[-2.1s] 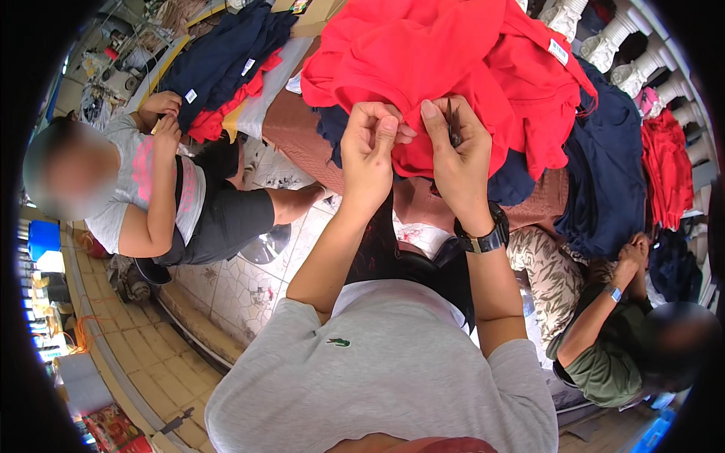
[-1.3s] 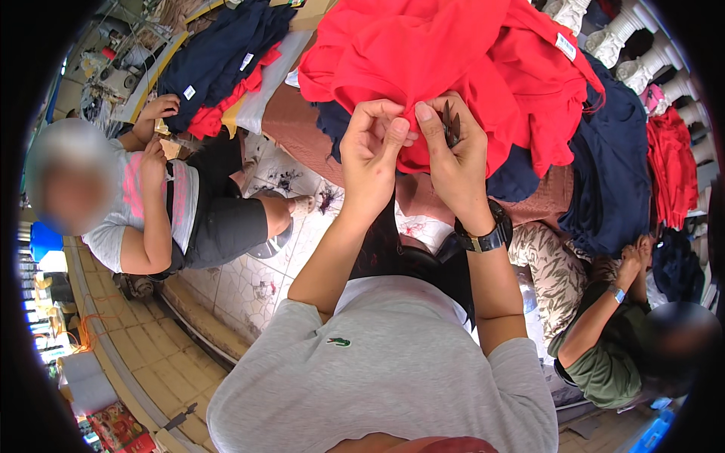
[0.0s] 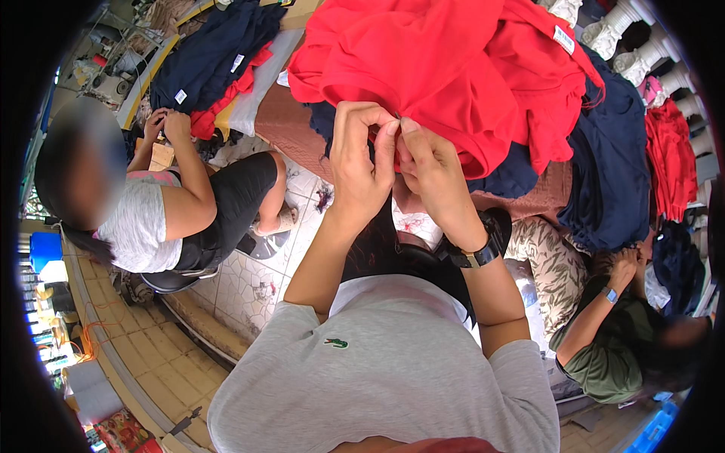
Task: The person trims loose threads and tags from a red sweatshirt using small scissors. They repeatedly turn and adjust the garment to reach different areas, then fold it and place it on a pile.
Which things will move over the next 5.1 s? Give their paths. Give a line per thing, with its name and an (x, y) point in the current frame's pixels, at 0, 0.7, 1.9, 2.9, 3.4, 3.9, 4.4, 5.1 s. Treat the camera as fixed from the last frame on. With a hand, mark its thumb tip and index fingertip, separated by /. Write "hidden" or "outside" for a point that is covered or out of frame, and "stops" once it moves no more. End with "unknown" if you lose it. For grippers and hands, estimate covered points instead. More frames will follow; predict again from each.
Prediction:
red sweatshirt: (428, 59) (430, 64) (427, 68) (423, 58) (426, 61) (426, 59) (432, 52) (464, 46)
small black thread snips: (403, 130) (418, 156) (398, 146) (423, 150) (423, 155) (399, 127) (434, 146) (589, 144)
left hand: (383, 122)/(385, 119) (389, 128)/(383, 123) (382, 138)/(378, 137) (383, 130)/(378, 109) (384, 116)/(384, 116) (384, 120)/(383, 123) (385, 98)/(378, 93) (538, 68)/(550, 63)
right hand: (408, 123)/(401, 161) (430, 139)/(413, 174) (405, 141)/(411, 172) (403, 135)/(421, 114) (421, 134)/(410, 163) (404, 127)/(396, 158) (418, 140)/(432, 112) (567, 115)/(573, 105)

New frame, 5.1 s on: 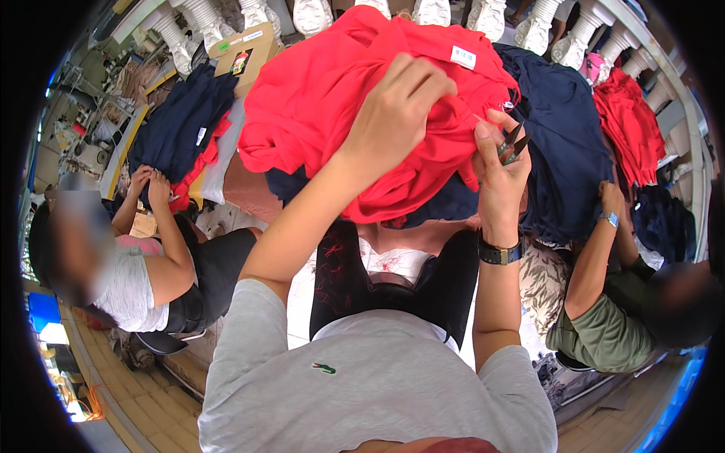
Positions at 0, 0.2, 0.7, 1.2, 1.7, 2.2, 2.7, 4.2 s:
red sweatshirt: (368, 96) (373, 93) (375, 92) (376, 94) (373, 97) (374, 96) (377, 96) (385, 98)
small black thread snips: (510, 147) (511, 152) (502, 155) (445, 169) (450, 169) (485, 152) (486, 161) (499, 177)
left hand: (437, 95)/(446, 87) (457, 118)/(455, 103) (441, 117)/(437, 117) (440, 125)/(436, 126) (439, 130)/(435, 130) (436, 139)/(437, 126) (438, 136)/(436, 135) (417, 126)/(427, 124)
right hand: (480, 128)/(486, 116) (479, 130)/(492, 114) (477, 134)/(485, 130) (460, 147)/(430, 167) (458, 137)/(440, 164) (453, 139)/(466, 121) (455, 152)/(457, 140) (465, 154)/(480, 147)

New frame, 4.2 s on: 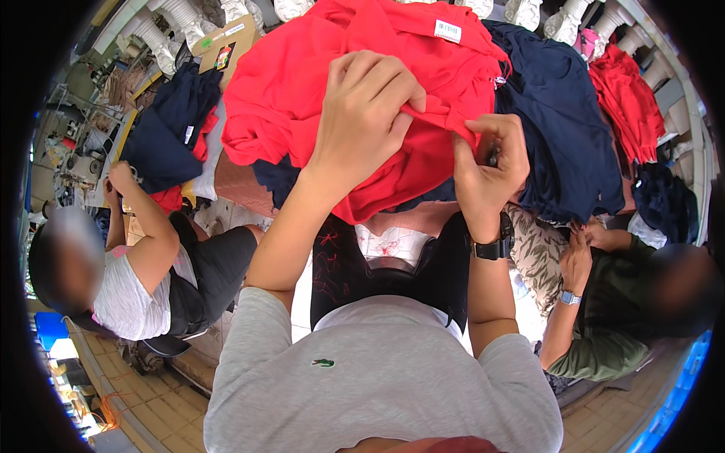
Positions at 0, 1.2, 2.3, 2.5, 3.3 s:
red sweatshirt: (362, 79) (334, 88) (333, 62) (311, 26) (328, 72)
small black thread snips: (492, 155) (445, 200) (506, 50) (535, 7) (509, 72)
left hand: (399, 105)/(408, 102) (401, 165)/(406, 126) (229, 21)/(231, 9) unknown
right hand: (453, 132)/(469, 124) (405, 191)/(395, 168) (482, 48)/(487, 34) outside (464, 59)/(467, 37)

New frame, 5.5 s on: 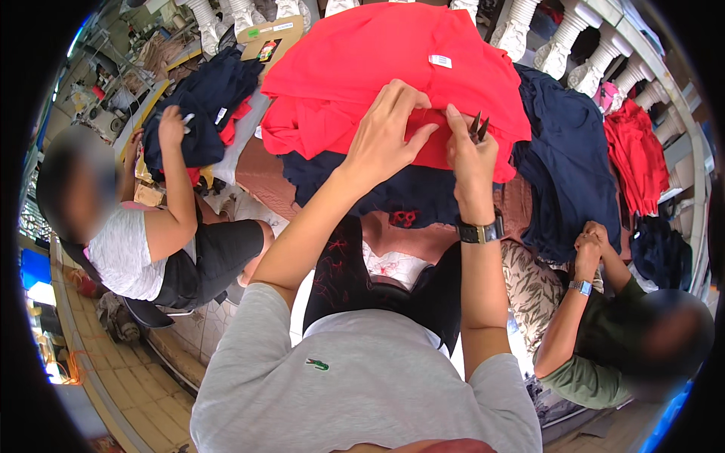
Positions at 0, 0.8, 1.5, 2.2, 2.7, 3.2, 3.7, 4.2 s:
red sweatshirt: (391, 62) (401, 81) (399, 79) (401, 80) stops
small black thread snips: (477, 130) (458, 165) (428, 155) (432, 155) (457, 156) (443, 158) (428, 160) (448, 158)
left hand: (427, 124)/(420, 105) (422, 135)/(419, 135) (422, 134)/(419, 139) (416, 138)/(412, 139) (422, 137)/(413, 129) (411, 135)/(406, 138) (408, 136)/(405, 138) (411, 128)/(408, 125)
right hand: (456, 110)/(449, 123) (437, 146)/(433, 165) (440, 132)/(417, 157) (447, 135)/(427, 166) (438, 137)/(433, 158) (439, 141)/(423, 166) (429, 134)/(421, 166) (429, 140)/(428, 159)

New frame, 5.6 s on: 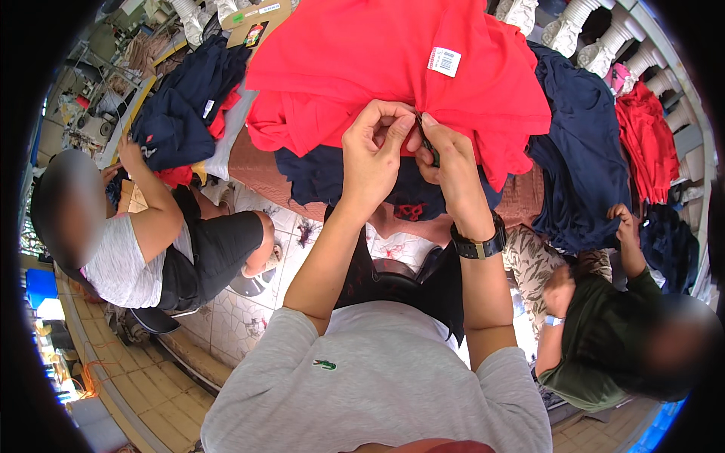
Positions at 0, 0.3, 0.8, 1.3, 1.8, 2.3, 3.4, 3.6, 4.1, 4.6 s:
small black thread snips: (428, 143) (449, 158) (434, 147) (430, 143) (472, 143) (508, 154) (476, 81) (465, 76) (459, 71) (441, 70)
left hand: (410, 117)/(410, 117) (408, 125)/(398, 114) (410, 124)/(407, 123) (415, 127)/(409, 125) (400, 133)/(395, 110) (336, 81)/(337, 77) (411, 57)/(414, 50) (393, 42)/(394, 44) (395, 58)/(400, 49) (387, 50)/(386, 52)
right hand: (430, 116)/(415, 150) (451, 128)/(439, 168) (442, 120)/(416, 152) (426, 107)/(419, 149) (435, 134)/(445, 119) (493, 106)/(497, 92) (443, 72)/(456, 57) (438, 73)/(453, 48) (433, 79)/(444, 52) (425, 76)/(434, 55)

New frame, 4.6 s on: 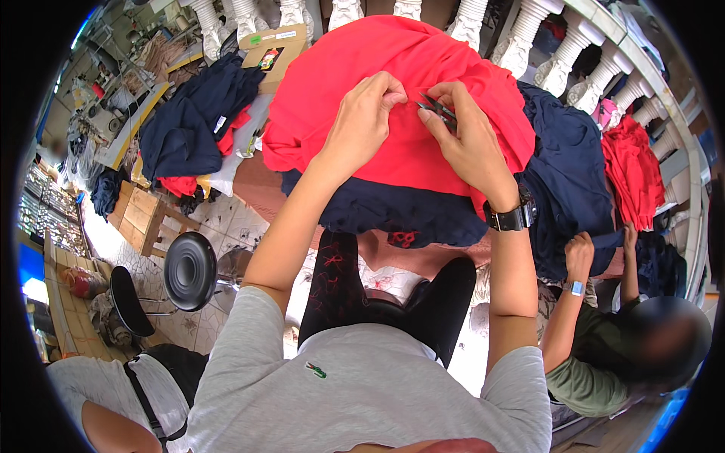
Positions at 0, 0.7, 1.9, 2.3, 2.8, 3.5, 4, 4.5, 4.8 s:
red sweatshirt: (399, 93) (397, 91) (395, 91) (393, 90) (391, 91) (393, 100) (417, 69) (396, 31) (397, 68)
small black thread snips: (439, 112) (425, 108) (421, 160) (408, 173) (448, 176) (497, 181) (527, 97) (572, 66) (541, 92)
left hand: (395, 92)/(394, 93) (396, 94)/(396, 96) (377, 124)/(380, 132) (378, 139)/(380, 147) (362, 180)/(367, 154) (369, 160)/(360, 165) (350, 39)/(348, 20) outside (297, 18)/(296, 6)
right hand: (426, 117)/(434, 98) (427, 111)/(430, 103) (426, 151)/(414, 158) (419, 142)/(389, 171) (453, 164)/(450, 168) (486, 173)/(495, 153) (511, 88)/(522, 76) (555, 57)/(560, 49) (528, 87)/(541, 81)

